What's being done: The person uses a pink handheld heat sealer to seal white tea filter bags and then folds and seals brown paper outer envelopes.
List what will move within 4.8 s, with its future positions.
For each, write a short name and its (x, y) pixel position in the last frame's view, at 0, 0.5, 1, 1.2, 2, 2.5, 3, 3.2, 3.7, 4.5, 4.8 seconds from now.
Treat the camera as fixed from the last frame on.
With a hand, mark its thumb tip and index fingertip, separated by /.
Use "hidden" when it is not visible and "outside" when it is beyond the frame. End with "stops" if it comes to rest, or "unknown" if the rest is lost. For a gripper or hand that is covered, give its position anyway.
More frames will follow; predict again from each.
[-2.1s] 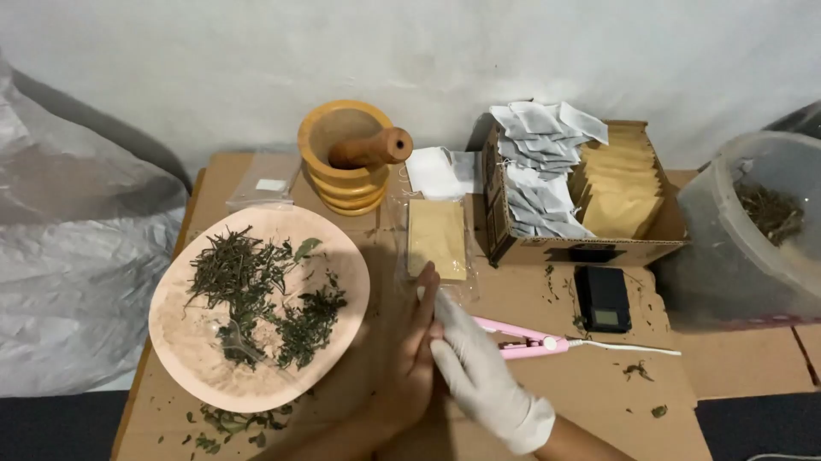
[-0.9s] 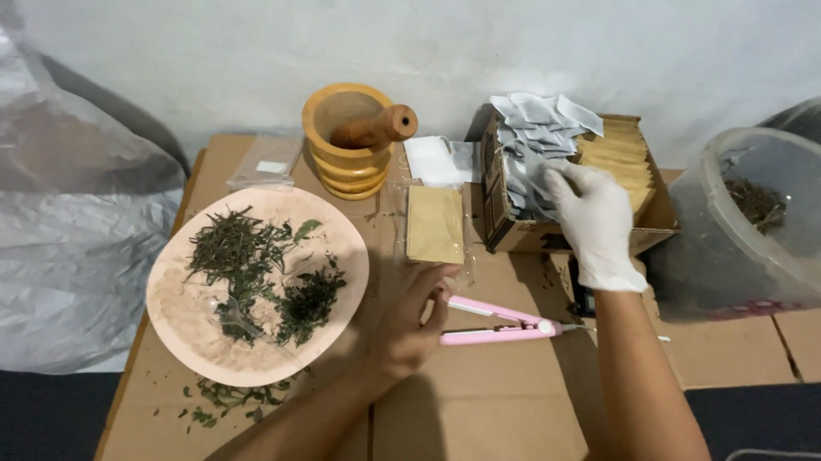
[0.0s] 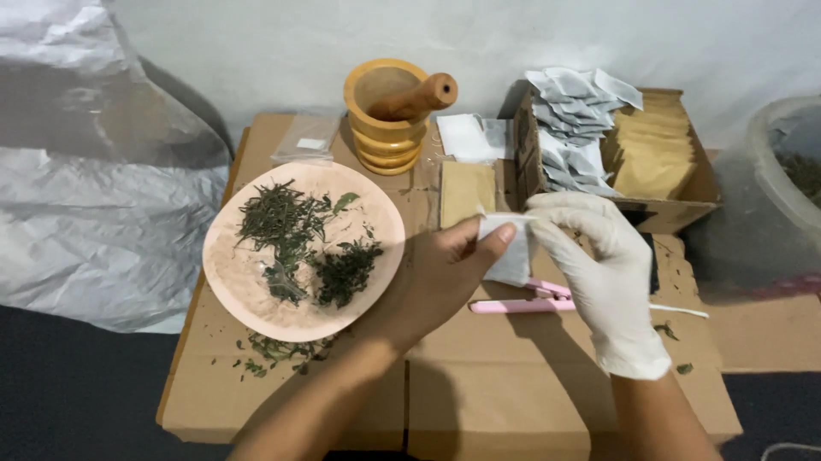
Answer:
pink handheld heat sealer: (529, 300) (529, 300) (529, 300) (529, 300) (518, 288) (550, 232) (497, 238) (502, 242) stops
white tea filter bag with string: (507, 248) (540, 248) (550, 254) (546, 249) (487, 236) (477, 257) (484, 256) (486, 262) (488, 269) stops
left hand: (511, 222)/(510, 210) (505, 221)/(510, 212) (405, 195)/(416, 190) (495, 243)/(473, 191) (484, 241)/(488, 236) (481, 257)/(484, 248) (485, 261)/(483, 263) (480, 268)/(479, 261) (486, 272)/(485, 264) (491, 264)/(484, 272) (492, 263)/(487, 268)
right hand: (527, 228)/(535, 218) (584, 234)/(588, 227) (598, 244)/(612, 234) (590, 237)/(600, 224) (515, 337)/(523, 266) (559, 269)/(558, 238) (495, 278)/(505, 246) (505, 280)/(512, 251) (503, 274)/(511, 255) (506, 270)/(516, 256) (509, 271)/(517, 255)

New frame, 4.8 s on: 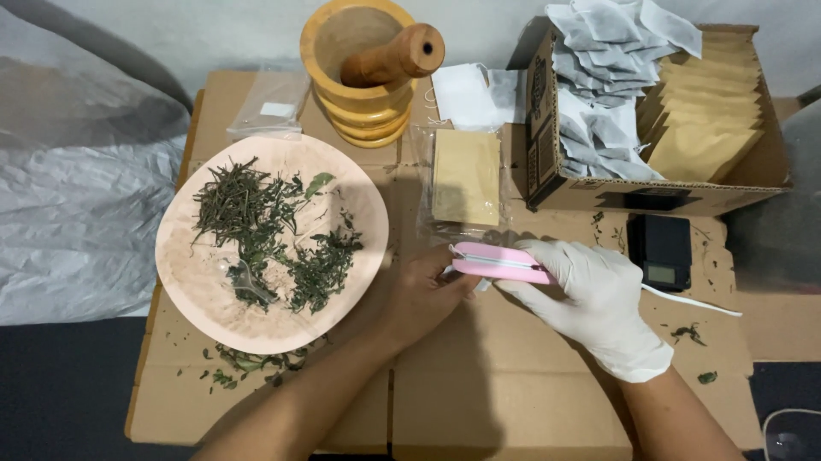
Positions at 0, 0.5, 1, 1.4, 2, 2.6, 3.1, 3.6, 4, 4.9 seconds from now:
pink handheld heat sealer: (502, 264) (506, 265) (515, 275) (557, 257) (528, 266) (512, 278) (506, 281) (509, 287) (519, 303) (624, 305)
white tea filter bag with string: (486, 271) (483, 266) (482, 276) (450, 254) (485, 268) (502, 279) (499, 280) (498, 289) (474, 317) (449, 286)
left hand: (489, 267)/(483, 272) (471, 261)/(474, 253) (468, 276)/(471, 279) (433, 259)/(430, 242) (466, 271)/(468, 265) (472, 275)/(470, 275) (483, 283)/(486, 273) (488, 287)/(491, 299) (477, 315)/(498, 303) (443, 297)/(453, 278)
right hand: (510, 274)/(519, 257) (517, 275)/(524, 258) (523, 284)/(533, 263) (548, 276)/(561, 242) (505, 296)/(531, 231) (503, 296)/(523, 279) (503, 293)/(520, 275) (506, 295)/(525, 277) (524, 309)/(550, 284) (602, 318)/(617, 293)

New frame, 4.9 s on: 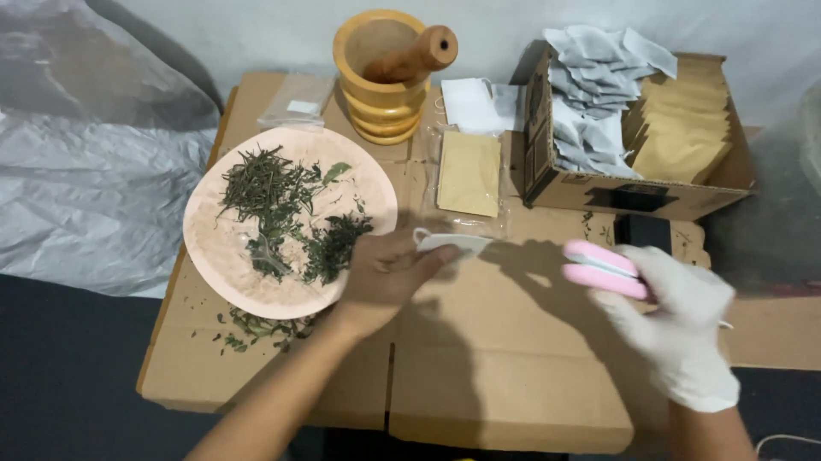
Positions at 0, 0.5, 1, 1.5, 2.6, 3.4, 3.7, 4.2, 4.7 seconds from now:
pink handheld heat sealer: (607, 271) (524, 263) (546, 257) (555, 222) (525, 266) (522, 282) (516, 257) (501, 238) (503, 245)
white tea filter bag with string: (453, 246) (505, 261) (506, 287) (518, 254) (487, 302) (476, 307) (480, 287) (477, 245) (491, 235)
left hand: (447, 255)/(457, 240) (502, 264)/(493, 280) (533, 275)/(505, 308) (531, 232)/(535, 244) (500, 282)/(501, 304) (494, 295)/(500, 303) (492, 270)/(471, 302) (468, 235)/(473, 226) (464, 232)/(475, 222)
right hand: (588, 283)/(601, 263) (531, 272)/(545, 280) (542, 270)/(557, 290) (556, 241)/(546, 233) (530, 281)/(528, 272) (513, 303)/(531, 312) (509, 269)/(562, 297) (492, 249)/(514, 232) (499, 254)/(516, 236)

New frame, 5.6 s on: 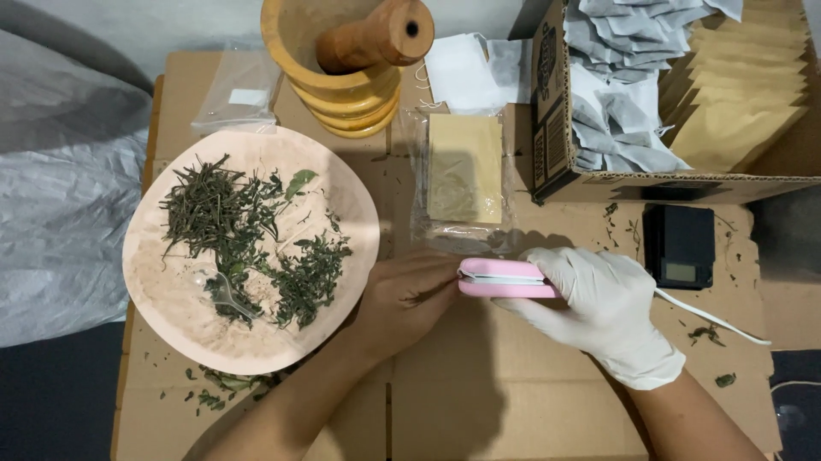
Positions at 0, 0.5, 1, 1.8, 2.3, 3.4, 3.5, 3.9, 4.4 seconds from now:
pink handheld heat sealer: (507, 278) (507, 283) (501, 289) stops
white tea filter bag with string: (496, 279) (501, 283) (495, 293) stops
left hand: (465, 272)/(482, 260) (466, 278)/(483, 264) (474, 285)/(484, 275) (478, 292)/(482, 289) (474, 293)/(479, 290) (473, 289)/(476, 291) (472, 289)/(475, 292) (479, 291)/(477, 298) (475, 291)/(480, 286)
right hand: (510, 278)/(527, 268) (521, 278)/(533, 268) (518, 285)/(531, 267) (515, 288)/(527, 275) (514, 294)/(528, 278) (512, 293)/(525, 275) (509, 292)/(524, 274) (516, 289)/(528, 276) (519, 286)/(529, 283)

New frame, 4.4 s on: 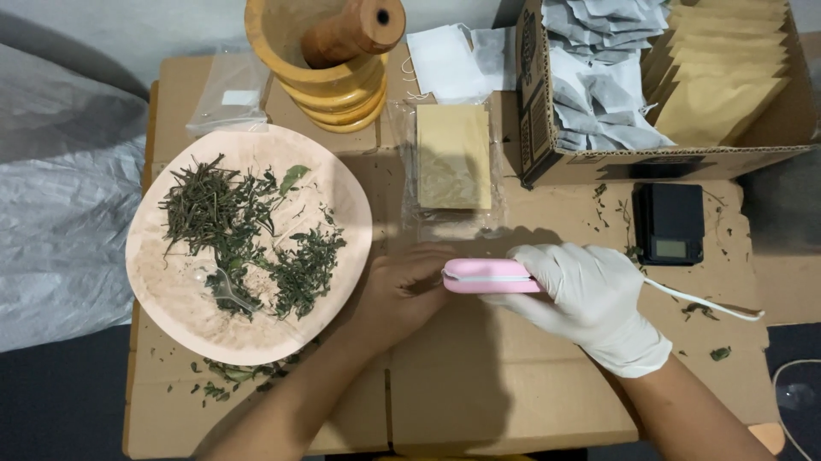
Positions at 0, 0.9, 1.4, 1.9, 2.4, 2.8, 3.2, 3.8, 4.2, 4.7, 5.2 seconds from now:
pink handheld heat sealer: (491, 277) (490, 282) (490, 283) (490, 285) (489, 281) (489, 278) (501, 279) (534, 262) (547, 246) (497, 273) (491, 277)
white tea filter bag with string: (484, 278) (480, 282) (480, 284) (472, 287) (468, 281) (469, 281) (464, 287) (459, 279) (468, 274) (477, 283) (472, 288)
left hand: (465, 273)/(470, 268) (474, 277)/(478, 280) (477, 277)/(478, 286) (465, 276)/(470, 279) (464, 275)/(470, 271) (465, 282)/(464, 287) (461, 276)/(470, 283) (452, 281)/(454, 263) (457, 266)/(402, 298) (473, 276)/(458, 295) (468, 281)/(443, 307)
right hand: (508, 267)/(518, 263) (500, 274)/(512, 264) (500, 274)/(511, 266) (499, 279)/(512, 272) (495, 285)/(511, 266) (496, 282)/(512, 265) (503, 289)/(523, 263) (524, 273)/(553, 240) (521, 271)/(556, 249) (498, 286)/(512, 267) (491, 285)/(506, 271)

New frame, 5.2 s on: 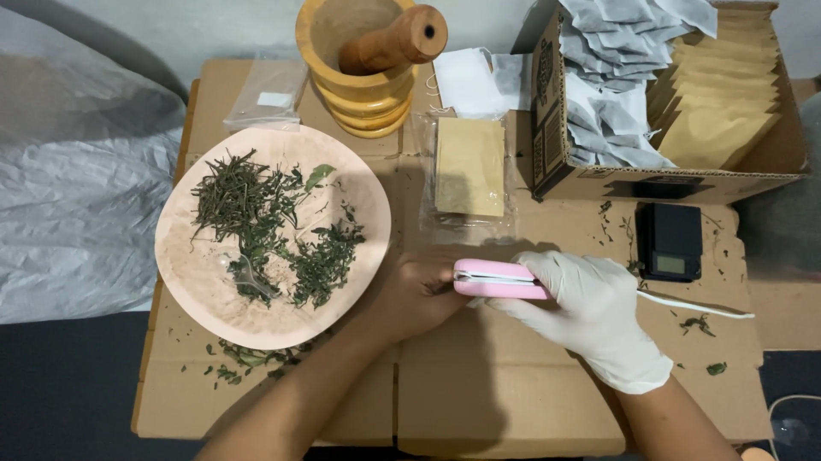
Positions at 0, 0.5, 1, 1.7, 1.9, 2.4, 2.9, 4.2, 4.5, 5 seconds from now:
pink handheld heat sealer: (502, 279) (506, 288) (530, 271) (508, 278) (505, 276) (500, 272) (522, 252) (533, 252) (539, 250) (518, 266)
white tea filter bag with string: (484, 287) (471, 303) (463, 291) (464, 294) (463, 295) (461, 301) (461, 277) (475, 242) (477, 240) (488, 259)
left hand: (480, 280)/(455, 304) (481, 285)/(456, 310) (473, 289)/(445, 298) (475, 287)/(453, 299) (475, 284)/(451, 302) (482, 291)/(445, 300) (479, 269)/(447, 295) (440, 226)/(442, 215) (421, 225)/(422, 202) (476, 263)/(471, 245)
right hand: (501, 287)/(516, 274) (517, 288)/(548, 276) (523, 293)/(533, 256) (503, 291)/(520, 273) (499, 290)/(515, 274) (491, 285)/(506, 271) (507, 271)/(527, 249) (522, 270)/(539, 256) (529, 267)/(546, 252) (512, 278)/(531, 262)

